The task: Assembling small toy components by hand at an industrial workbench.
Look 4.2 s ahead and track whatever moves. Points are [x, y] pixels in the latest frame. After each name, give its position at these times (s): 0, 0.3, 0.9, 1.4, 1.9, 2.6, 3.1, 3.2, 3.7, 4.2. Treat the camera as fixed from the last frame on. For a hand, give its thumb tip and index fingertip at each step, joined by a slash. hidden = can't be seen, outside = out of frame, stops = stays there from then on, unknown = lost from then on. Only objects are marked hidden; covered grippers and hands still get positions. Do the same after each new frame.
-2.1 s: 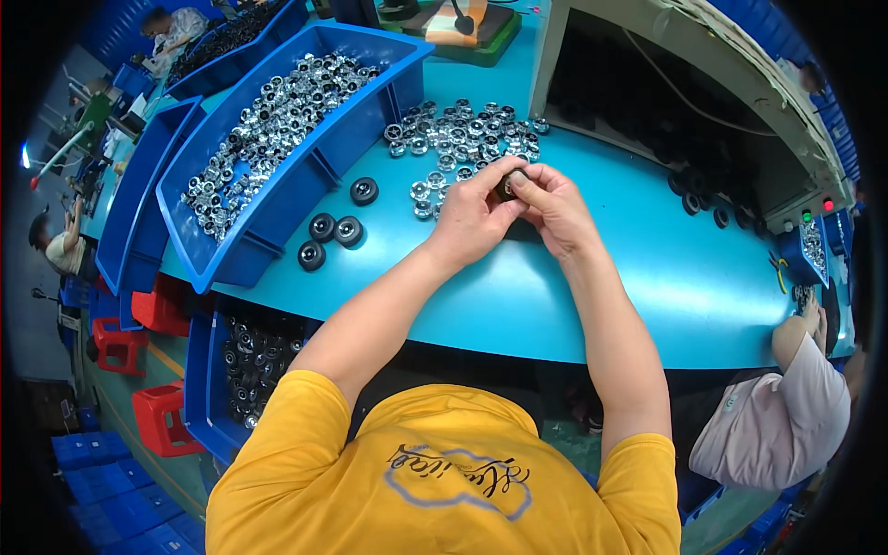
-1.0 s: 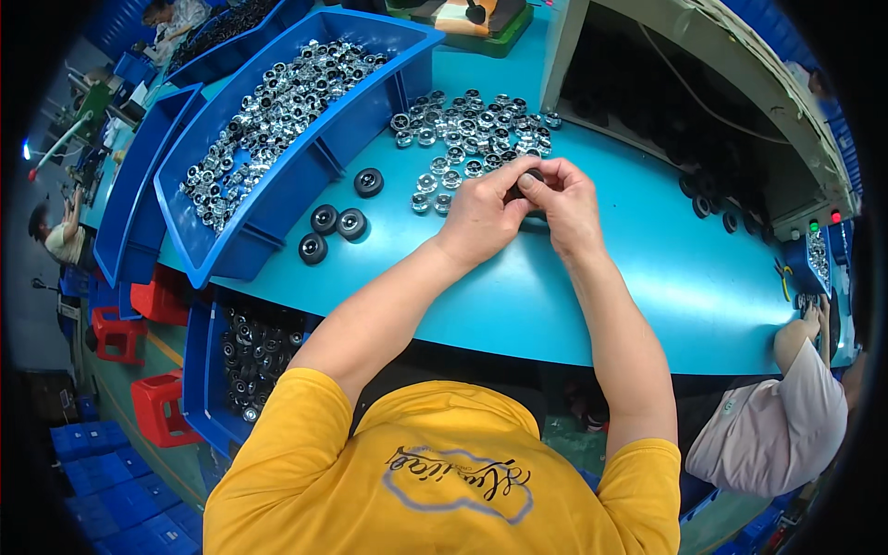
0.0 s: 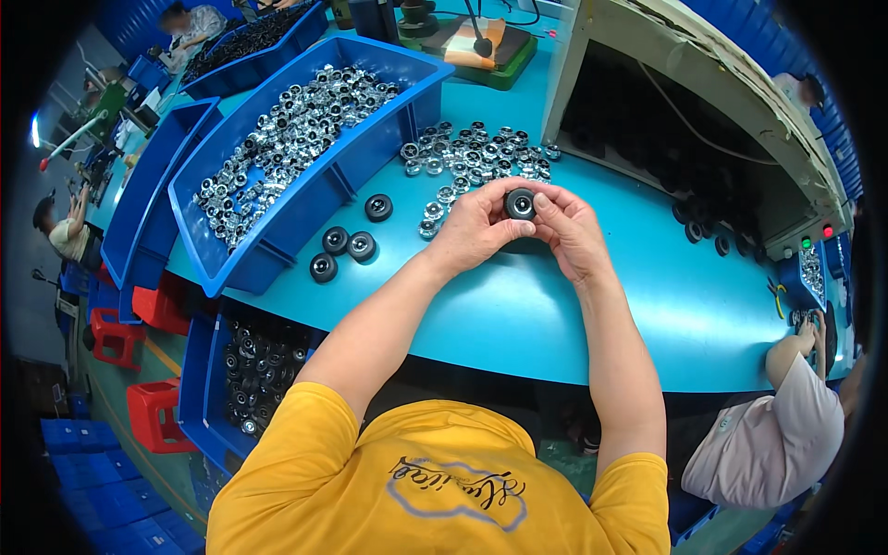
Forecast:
black toy wheel with chrome hub: [520, 204] [483, 185] hidden hidden hidden hidden hidden hidden hidden hidden
bunch of black toy wheels: [348, 243] [348, 243] [349, 267] hidden hidden hidden hidden hidden hidden hidden
left hand: [533, 225]/[535, 187] [485, 212]/[469, 175] [365, 282]/[348, 252] [273, 376]/[256, 359] [455, 293]/[460, 289] [520, 186]/[533, 187] [507, 176]/[526, 195] [507, 176]/[526, 194] [503, 172]/[521, 188] [498, 166]/[521, 177]
right hand: [537, 196]/[524, 188] [550, 191]/[548, 180] [537, 203]/[536, 189] [545, 200]/[545, 190] [686, 241]/[696, 236] [538, 187]/[535, 176] [542, 191]/[527, 183] [544, 189]/[528, 182] [517, 225]/[524, 207] [561, 186]/[556, 181]

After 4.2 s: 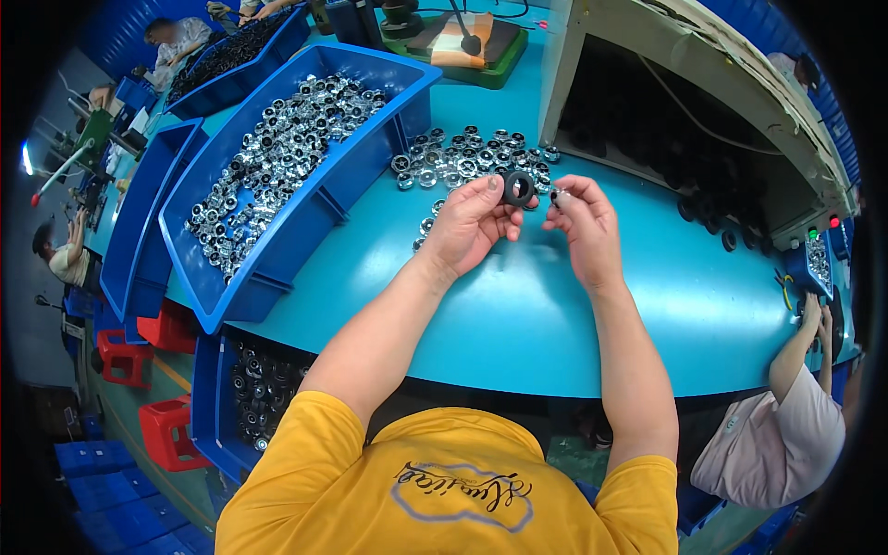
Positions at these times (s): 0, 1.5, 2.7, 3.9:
black rubber toy tire: [518, 189] [536, 208] [521, 199] [525, 199]
chrome wheel hub: [558, 196] hidden [570, 205] [543, 214]
left hand: [494, 177]/[520, 188] [537, 224]/[532, 222] [525, 208]/[525, 202] [531, 218]/[520, 208]
right hand: [563, 194]/[557, 189] [550, 205]/[546, 216] [557, 203]/[558, 186] [548, 207]/[532, 198]

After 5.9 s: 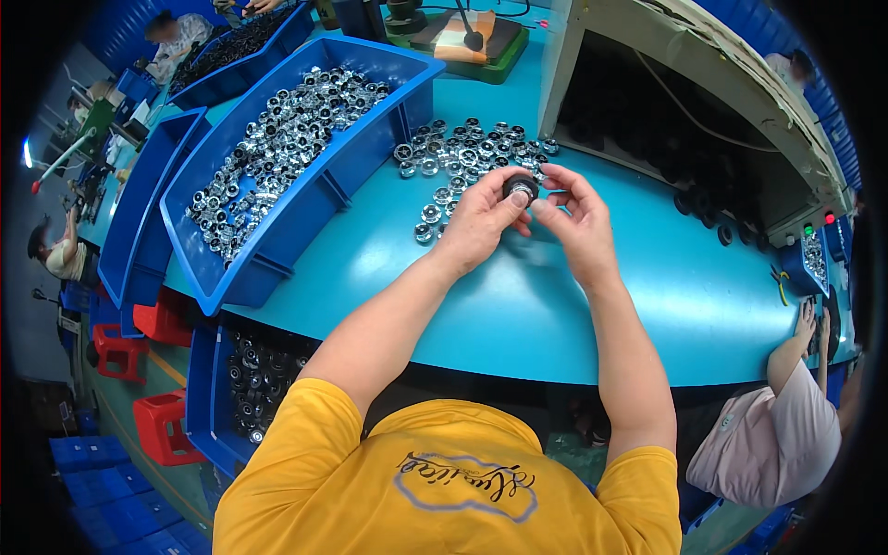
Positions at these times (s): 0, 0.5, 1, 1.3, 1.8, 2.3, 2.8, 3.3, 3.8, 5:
black rubber toy tire: [519, 187] [521, 193] [527, 201] [532, 204] [524, 205] [527, 209] [527, 207] [525, 202] [533, 200] [533, 201]
left hand: [529, 197]/[533, 179] [530, 203]/[537, 186] [531, 223]/[532, 181] [532, 223]/[532, 181] [524, 223]/[528, 183] [534, 230]/[537, 191] [532, 223]/[541, 188] [521, 199]/[540, 189] [539, 219]/[551, 191] [534, 205]/[545, 185]
right hand: [531, 207]/[536, 177] [532, 203]/[538, 182] [536, 197]/[527, 192] [530, 201]/[527, 196] [525, 199]/[524, 197] [527, 203]/[530, 205] [529, 199]/[530, 197] [539, 195]/[533, 198] [546, 189]/[537, 180] [547, 192]/[544, 178]

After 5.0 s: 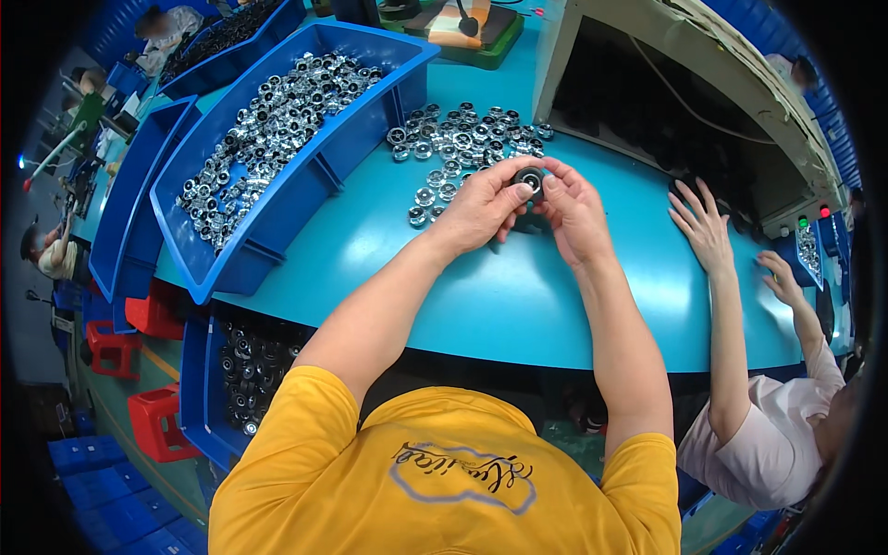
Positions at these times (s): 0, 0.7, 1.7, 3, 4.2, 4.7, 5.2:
black rubber toy tire: [529, 183] [527, 187] [518, 191] [333, 217] stops
chrome wheel hub: [530, 183] hidden [520, 191] [331, 216] stops
left hand: [528, 188]/[540, 169] [536, 212]/[540, 167] [521, 210]/[531, 172] [507, 168]/[522, 173] [499, 168]/[519, 179] [526, 203]/[515, 187] [530, 207]/[517, 159]
right hand: [542, 176]/[538, 162] [534, 176]/[527, 161] [530, 181]/[519, 164] [534, 187]/[545, 165] [534, 181]/[530, 171] stops

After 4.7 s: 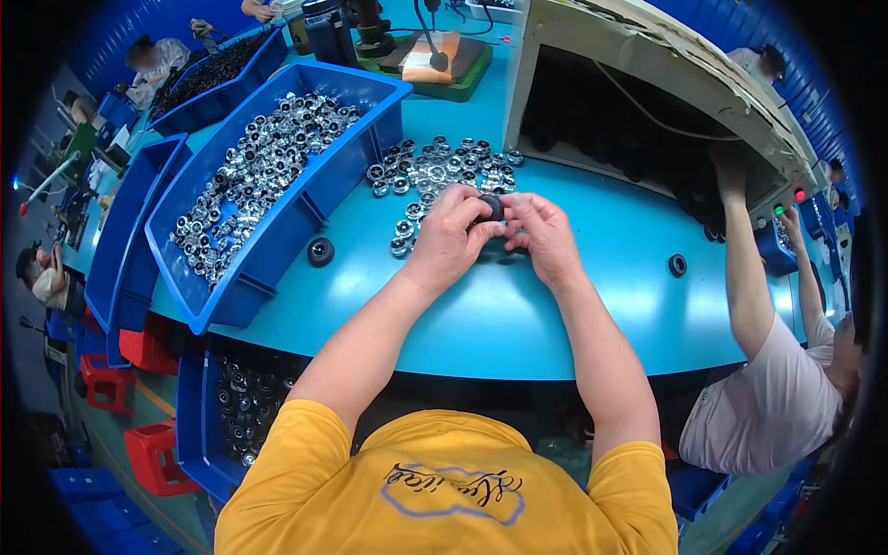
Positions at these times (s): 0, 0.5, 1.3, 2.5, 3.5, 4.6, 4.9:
black rubber toy tire: [490, 208] [489, 208] [456, 191] [485, 209] [491, 214] [489, 208] [492, 215]
left hand: [499, 228]/[488, 213] [503, 231]/[488, 187] [480, 200]/[456, 180] [503, 224]/[497, 187] [497, 220]/[502, 198] [489, 208]/[496, 191] [497, 234]/[500, 193]
right hand: [508, 203]/[501, 202] [508, 205]/[499, 203] [506, 215]/[509, 194] [500, 223]/[504, 199] [499, 218]/[496, 208] [487, 217]/[498, 211] [488, 216]/[489, 208]

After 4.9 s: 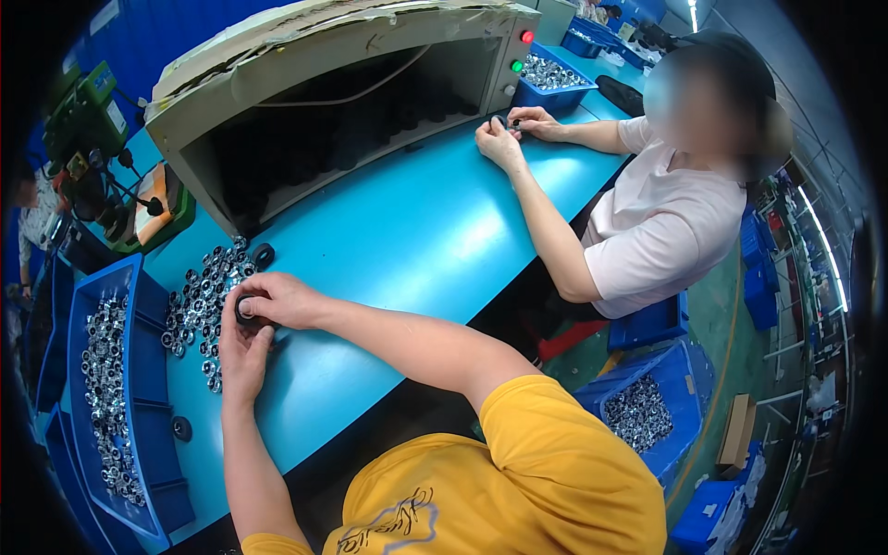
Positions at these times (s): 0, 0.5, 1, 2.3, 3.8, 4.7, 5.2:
left hand: [258, 321]/[239, 288] [257, 323]/[237, 290] [261, 321]/[240, 290] [237, 308]/[235, 290] [255, 313]/[235, 284] stops
right hand: [244, 313]/[244, 304] [247, 315]/[247, 305] [246, 319]/[254, 305] [237, 301]/[240, 300] [240, 311]/[240, 299] [258, 246]/[261, 250] [244, 293]/[244, 296]

